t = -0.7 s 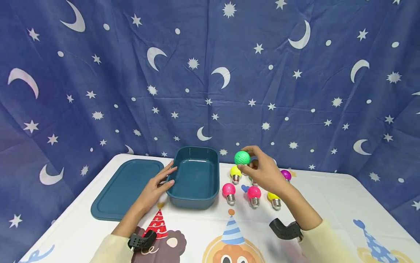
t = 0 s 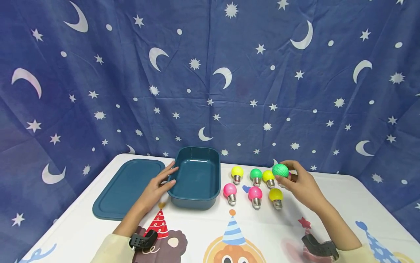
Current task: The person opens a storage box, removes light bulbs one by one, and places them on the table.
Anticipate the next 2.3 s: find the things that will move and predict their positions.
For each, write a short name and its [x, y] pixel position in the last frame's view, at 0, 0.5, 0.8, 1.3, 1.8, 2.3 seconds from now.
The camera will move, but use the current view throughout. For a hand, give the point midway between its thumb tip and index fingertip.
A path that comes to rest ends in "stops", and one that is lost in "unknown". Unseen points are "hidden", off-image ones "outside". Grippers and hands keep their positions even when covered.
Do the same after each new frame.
green light bulb: [280, 172] [294, 186] [295, 194] [294, 196] stops
right hand: [277, 171] [292, 184] [293, 190] [291, 194] stops

